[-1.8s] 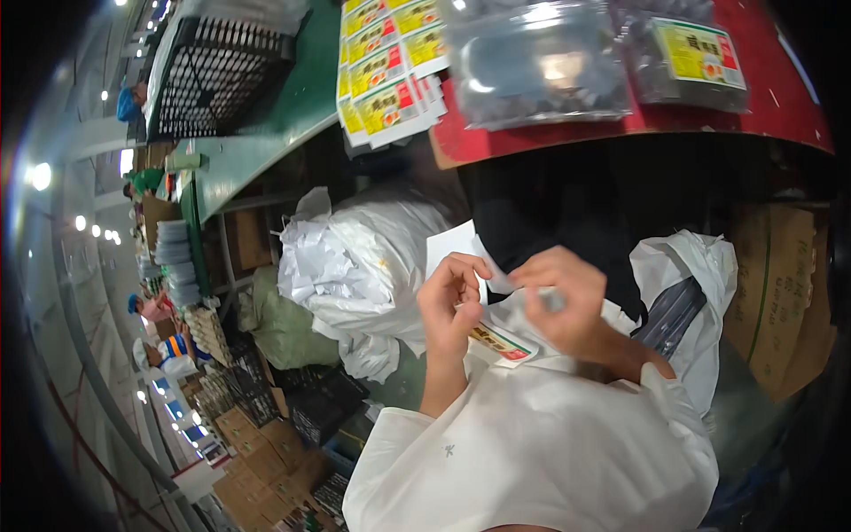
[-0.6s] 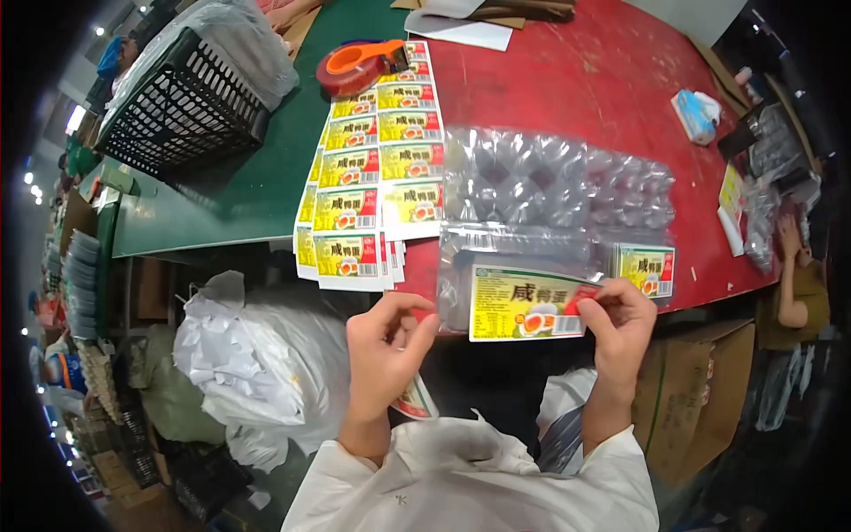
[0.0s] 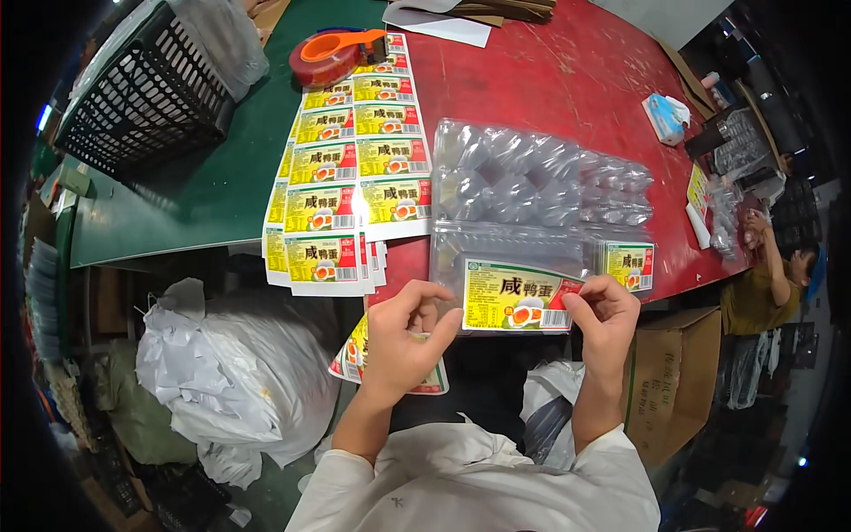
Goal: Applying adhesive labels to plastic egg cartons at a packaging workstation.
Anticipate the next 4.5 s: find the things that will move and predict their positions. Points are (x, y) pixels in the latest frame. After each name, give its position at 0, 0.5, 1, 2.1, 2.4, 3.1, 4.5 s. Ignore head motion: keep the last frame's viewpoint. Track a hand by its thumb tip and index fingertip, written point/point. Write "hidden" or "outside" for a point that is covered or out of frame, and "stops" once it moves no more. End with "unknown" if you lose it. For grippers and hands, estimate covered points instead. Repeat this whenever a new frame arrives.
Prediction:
white label backing strip: (386, 364) (385, 366) (395, 374) (416, 442) (427, 436) (408, 452) (520, 374)
yellow egg label: (523, 299) (518, 298) (508, 290) (504, 352) (499, 382) (670, 410) (631, 275)
clear plastic egg carton: (507, 225) (507, 225) (507, 225) (505, 260) (512, 274) (649, 312) (614, 236)
left hand: (452, 315)/(443, 302) (460, 323)/(448, 302) (456, 317)/(449, 295) (511, 370)/(413, 255) (497, 369)/(452, 296) (417, 383)/(393, 308) (488, 457)/(489, 397)
right hand: (563, 296)/(571, 297) (556, 300)/(566, 298) (574, 260)/(595, 262) (496, 372)/(529, 325) (500, 389)/(518, 379) (643, 375)/(737, 400) (510, 415)/(513, 402)

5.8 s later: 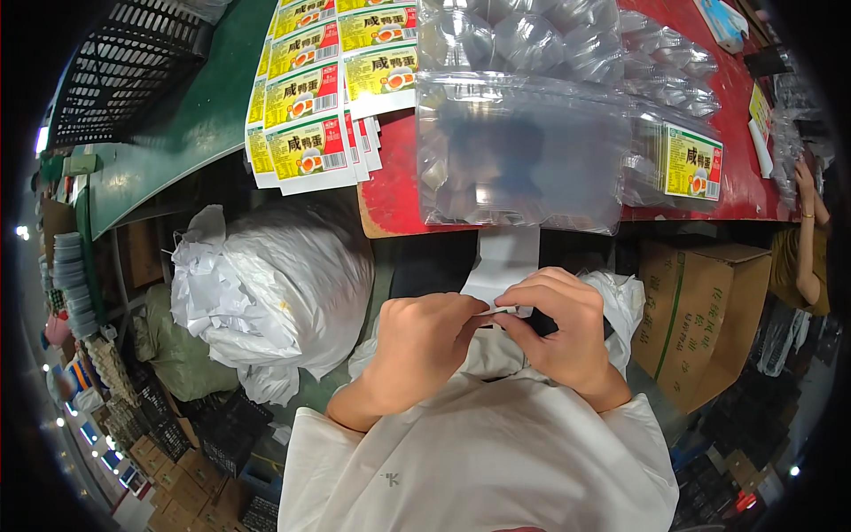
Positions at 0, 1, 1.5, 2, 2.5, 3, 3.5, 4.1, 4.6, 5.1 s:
white label backing strip: (497, 282) (499, 299) (493, 291) (443, 311) (394, 303) (406, 292) (410, 296) (409, 287) (407, 295) (372, 316)
yellow egg label: hidden (460, 353) (470, 354) (584, 234) (556, 170) (551, 176) (549, 180) (539, 174) (533, 165) (694, 167)
left hand: (479, 319)/(476, 315) (483, 348)/(473, 350) (487, 284)/(473, 307) (444, 282)/(441, 265) (433, 187)/(425, 178) (457, 196)/(434, 179) (467, 207)/(435, 181) (458, 216)/(462, 131) (449, 220)/(449, 143) (396, 259)/(397, 221)
right hand: (497, 319)/(503, 305) (496, 359)/(489, 366) (505, 405)/(485, 427) (687, 220)/(706, 216) (617, 135)/(623, 130) (611, 136)/(618, 129) (609, 139)/(616, 131) (597, 136)/(617, 122) (607, 128)/(644, 138) (594, 216)/(618, 176)

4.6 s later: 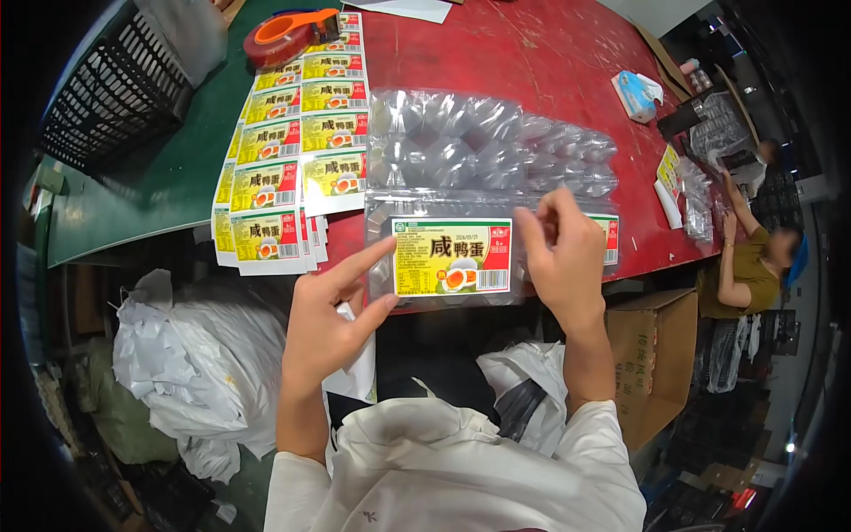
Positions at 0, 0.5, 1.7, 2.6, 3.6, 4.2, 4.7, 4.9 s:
white label backing strip: (354, 366) (322, 386) (336, 367) (402, 353) (406, 364) (359, 384) (355, 373) (357, 372)
yellow egg label: (452, 257) (600, 234) stops
yellow egg label: hidden hidden hidden hidden (385, 405) (463, 350) (460, 266) (455, 262)
left hand: (385, 306)/(384, 244) (341, 338)/(341, 306) (356, 418)/(368, 364) (383, 396)/(393, 372) (396, 393)/(383, 404) (367, 353)/(357, 346) (388, 297)/(379, 281) (397, 301)/(381, 279)
right hand: (509, 224)/(541, 227) (499, 295)/(512, 264) (516, 389)/(514, 334) (421, 379)/(423, 357) (426, 395)/(418, 390) (568, 309)/(568, 306) (523, 232)/(524, 226) (522, 233)/(524, 227)

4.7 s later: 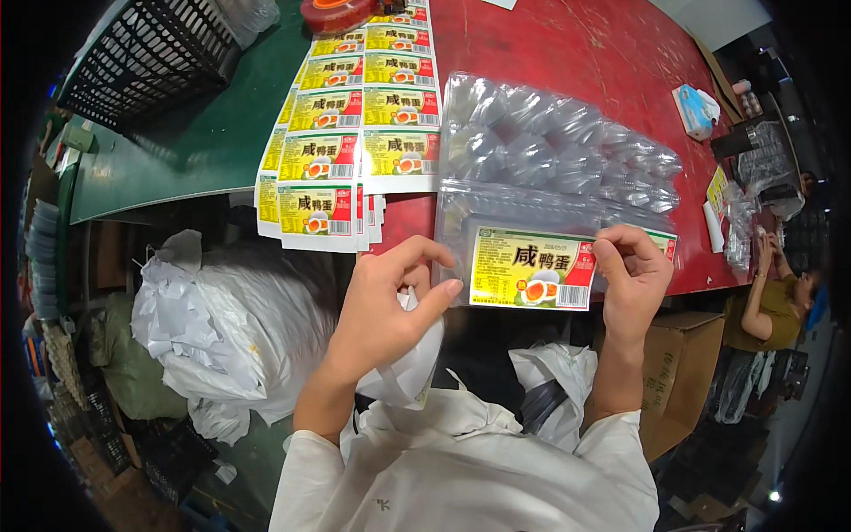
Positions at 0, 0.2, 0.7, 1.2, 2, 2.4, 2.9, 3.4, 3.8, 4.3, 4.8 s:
white label backing strip: (406, 366) (408, 365) (418, 367) (408, 365) (381, 447) (415, 451) (419, 392) (414, 367) (442, 389) (442, 391) (432, 399)
yellow egg label: (533, 270) (534, 269) (530, 265) (517, 259) (518, 260) (743, 244) (655, 253) stops
clear plastic egg carton: (521, 190) (521, 190) (521, 190) (521, 190) (528, 197) (711, 202) (636, 213) stops
yellow egg label: hidden hidden hidden hidden hidden hidden hidden (420, 401) (441, 410) (442, 413) (431, 411)
left hand: (451, 290)/(442, 273) (459, 296)/(445, 271) (460, 301)/(456, 265) (459, 297)/(476, 225) (413, 432)/(442, 390) outside (414, 452)/(457, 443) (396, 397)/(405, 373) (427, 409)/(444, 388) (439, 405)/(446, 388) (433, 376)/(432, 388)
right hand: (594, 242)/(595, 236) (592, 243)/(594, 237) (589, 244)/(593, 239) (597, 235)/(624, 235) (510, 308)/(501, 233) (706, 272)/(777, 215) (507, 439)/(503, 374) (439, 398)/(436, 390) (462, 405)/(465, 384) (462, 394)/(463, 385) (471, 384)/(473, 377)

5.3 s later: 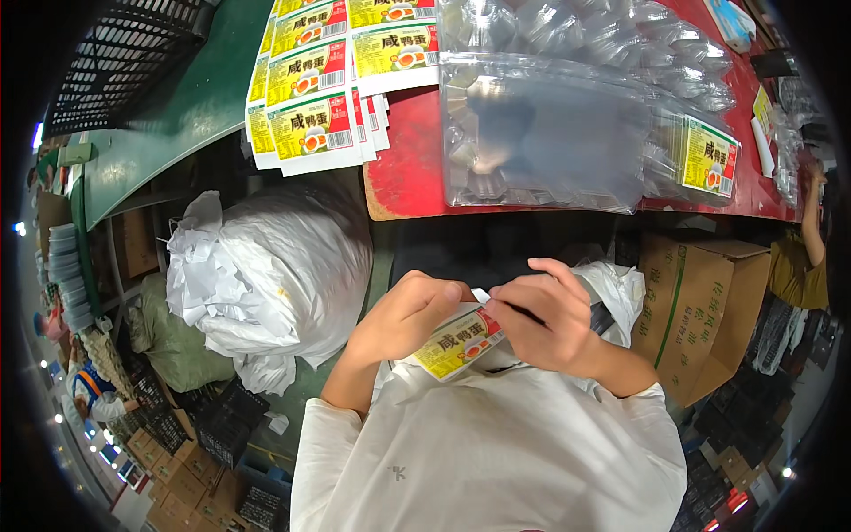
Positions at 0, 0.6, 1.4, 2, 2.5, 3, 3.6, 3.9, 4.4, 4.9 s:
white label backing strip: (455, 332) (453, 334) (391, 345) (425, 271) (431, 271) (435, 261) (408, 295) (405, 306) (389, 338) (437, 340)
yellow egg label: (457, 343) (468, 340) (590, 170) (566, 145) (562, 143) (555, 140) (529, 133) (547, 151) (761, 180) (713, 160)
clear plastic egg carton: (547, 73) (547, 73) (547, 73) (547, 73) (547, 73) (547, 73) (547, 73) (554, 71) (756, 124) (687, 105)
left hand: (461, 291)/(471, 311) (475, 300)/(457, 312) (423, 307)/(426, 300) (481, 184)/(454, 178) (486, 196)/(469, 167) (479, 188)/(475, 96) (435, 216)/(429, 144) (429, 230)/(428, 170) (424, 317)/(456, 278) (412, 317)/(461, 288)
right hand: (500, 317)/(494, 308) (497, 357)/(493, 363) (659, 142)/(663, 136) (633, 131)/(639, 124) (629, 131)/(635, 127) (640, 117)/(671, 122) (522, 195)/(501, 84) (536, 202)/(519, 94) (739, 213)/(778, 142) (497, 357)/(488, 318)

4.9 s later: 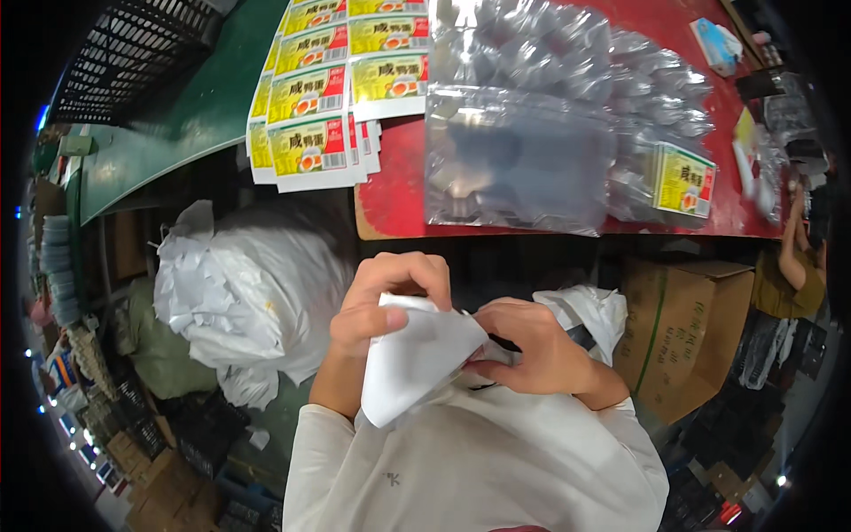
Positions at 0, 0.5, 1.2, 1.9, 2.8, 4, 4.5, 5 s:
white label backing strip: (416, 352) (439, 325) (441, 302) (447, 301) (428, 345) (412, 290) (419, 290) (425, 288)
yellow egg label: hidden (439, 350) (467, 327) (461, 319) (474, 451) (532, 182) (528, 176) (528, 174)
left hand: (392, 329)/(439, 304) (447, 366)/(452, 304) (447, 329)/(461, 320) (446, 327)/(456, 315) (459, 303)/(420, 313) (459, 213)/(428, 203) (456, 218)/(437, 196) (459, 220)/(463, 143)
right hand: (473, 371)/(465, 334) (470, 346)/(476, 339) (484, 333)/(489, 325) (479, 318)/(482, 316) (543, 438)/(542, 443) (599, 160)/(608, 152) (594, 159)/(601, 154) (585, 147)/(623, 144)

